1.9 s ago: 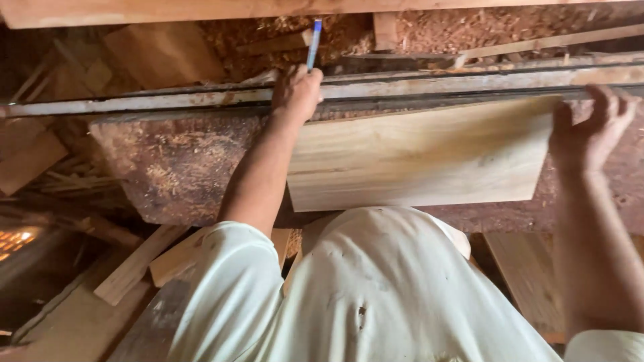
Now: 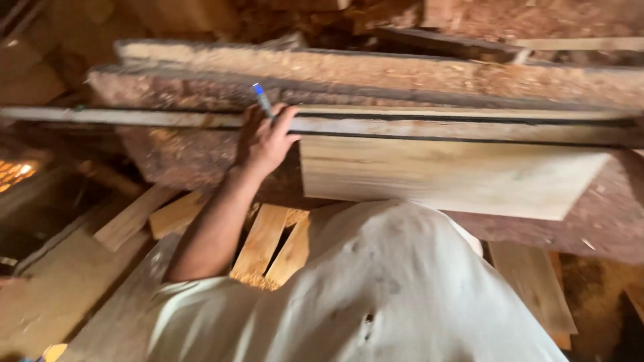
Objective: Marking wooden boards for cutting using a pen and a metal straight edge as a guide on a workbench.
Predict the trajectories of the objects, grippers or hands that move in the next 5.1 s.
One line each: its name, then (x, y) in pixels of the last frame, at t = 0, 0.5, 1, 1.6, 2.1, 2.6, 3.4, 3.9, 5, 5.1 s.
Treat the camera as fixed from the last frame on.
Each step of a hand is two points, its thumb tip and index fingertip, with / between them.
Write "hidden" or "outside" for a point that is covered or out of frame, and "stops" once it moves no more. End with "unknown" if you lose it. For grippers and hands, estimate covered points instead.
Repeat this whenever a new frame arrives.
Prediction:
blue ballpoint pen: (264, 102) (270, 100) (274, 95) (263, 110) (263, 110) (263, 111) (263, 101) (267, 101) (558, 84) (623, 103)
long metal straight edge: (433, 130) (417, 127) (427, 125) (466, 130) (465, 130) (466, 128) (424, 131) (421, 129) (523, 131) (449, 131)
left hand: (297, 139)/(295, 112) (297, 130)/(298, 107) (298, 130)/(301, 105) (296, 138)/(299, 112) (294, 139)/(299, 113) (296, 139)/(299, 114) (295, 137)/(299, 112) (294, 140)/(295, 113) (605, 87)/(591, 89) outside

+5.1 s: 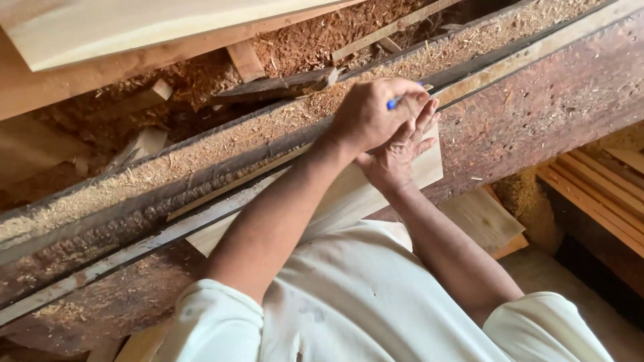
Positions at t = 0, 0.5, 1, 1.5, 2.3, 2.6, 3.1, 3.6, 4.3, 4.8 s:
blue ballpoint pen: (401, 100) (417, 98) (166, 227) (241, 185) (230, 192) (172, 219) (148, 234) (105, 252) (121, 168) (149, 258)
long metal straight edge: (312, 161) (310, 159) (327, 149) (332, 147) (332, 147) (331, 147) (325, 149) (323, 149) (285, 112) (314, 110)
pale wooden board with dark streaks: (337, 191) (337, 191) (337, 191) (337, 191) (337, 191) (337, 191) (337, 191) (337, 191) (337, 191) (313, 188)
left hand: (424, 100)/(424, 92) (422, 99)/(421, 105) (171, 226)/(183, 214) (245, 186)/(252, 175) (231, 195)/(244, 184) (178, 220)/(186, 210) (153, 235)/(162, 226) (117, 252)/(114, 233) (150, 181)/(142, 174) (175, 243)/(143, 241)
right hand: (342, 147)/(418, 102) (371, 141)/(410, 107) (346, 136)/(417, 101) (348, 136)/(414, 107) (349, 142)/(414, 108) (350, 142)/(418, 108) (350, 140)/(420, 109) (347, 140)/(418, 115) (354, 88)/(376, 74) (403, 136)/(449, 116)

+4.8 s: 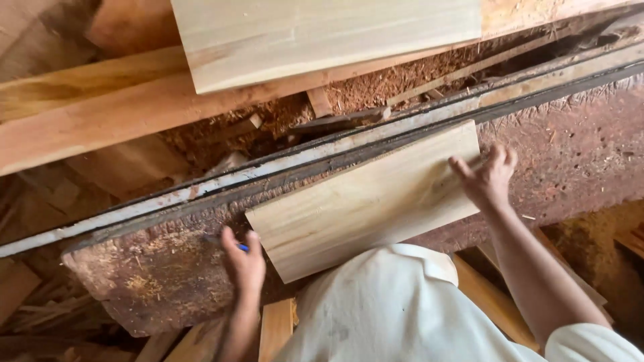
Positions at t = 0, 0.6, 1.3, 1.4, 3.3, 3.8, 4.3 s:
blue ballpoint pen: (229, 242) (169, 107) (387, 220) (409, 220) (594, 301) (326, 270) (288, 167)
pale wooden board with dark streaks: (367, 201) (356, 89) (408, 52) stops
pale wooden board with scribble: (553, 277) (553, 277) (553, 277) (553, 277) (608, 352) (416, 253) (360, 203)
left hand: (251, 233)/(227, 229) (219, 100)/(169, 87) (398, 232)/(400, 222) (414, 236)/(422, 221) (591, 361)/(597, 335) (361, 294)/(344, 294) (316, 197)/(308, 189)
right hand: (449, 160)/(492, 145) (463, 64)/(502, 45) (480, 263)/(486, 257) (485, 284)/(488, 277) unknown

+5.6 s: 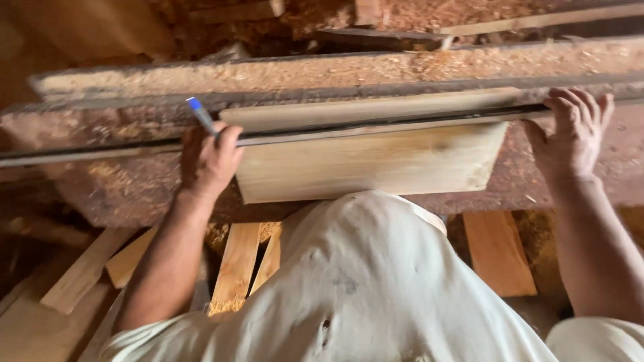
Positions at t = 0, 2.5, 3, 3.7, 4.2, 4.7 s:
blue ballpoint pen: (204, 119) (201, 95) (190, 106) (191, 106) (193, 91) (191, 90)
long metal straight edge: (382, 127) (364, 120) (385, 121) (385, 120) (375, 118) (354, 122)
left hand: (237, 140)/(237, 130) (214, 138)/(224, 111) (224, 147)/(224, 116) (223, 145)/(225, 117) (225, 142)/(225, 111) (228, 144)/(220, 111)

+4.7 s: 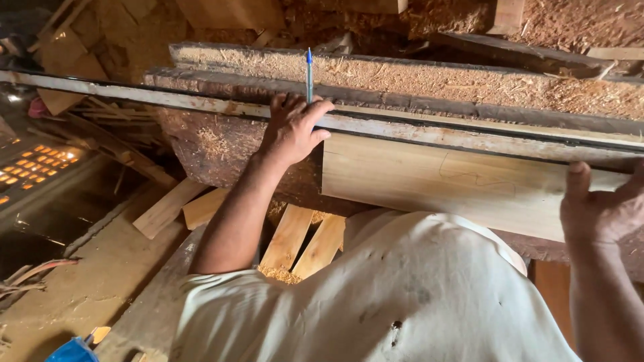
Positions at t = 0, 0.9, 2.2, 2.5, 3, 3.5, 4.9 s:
blue ballpoint pen: (309, 78) (356, 75) (312, 109) (338, 97) (327, 62) (363, 48) outside
long metal straight edge: (468, 140) (452, 144) (452, 135) (456, 136) (459, 99) (481, 83) outside
pale wooden board with scribble: (473, 176) (473, 176) (473, 176) (473, 176) (473, 176) (473, 176) outside
left hand: (328, 135)/(330, 104) (391, 126)/(395, 104) (320, 112)/(327, 107) (352, 118)/(345, 101) (349, 94)/(343, 80) (369, 66)/(373, 53) outside
right hand: (573, 161)/(643, 160) (565, 157)/outside (570, 163)/outside (573, 166)/outside outside outside outside

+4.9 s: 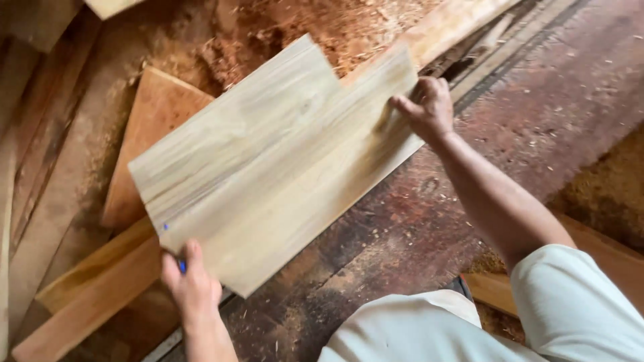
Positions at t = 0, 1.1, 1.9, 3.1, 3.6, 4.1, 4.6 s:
blue ballpoint pen: (174, 248) (383, 21) (419, 236) (440, 230) (546, 284) outside (270, 282)
pale wooden board with scribble: (297, 176) outside (466, 48) stops
orange-brown wooden board: (604, 261) (604, 261) (604, 261) (576, 264) (551, 280) (503, 312) (352, 268)
left hand: (188, 243)/(181, 240) (395, 14)/(380, 21) (432, 269)/(429, 229) (455, 267)/(447, 225) (580, 350)/(569, 297) outside (314, 296)/(304, 292)
right hand: (393, 98)/(414, 96) (542, 92)/(572, 56) (550, 268)/(558, 257) (604, 274)/(610, 286) unknown

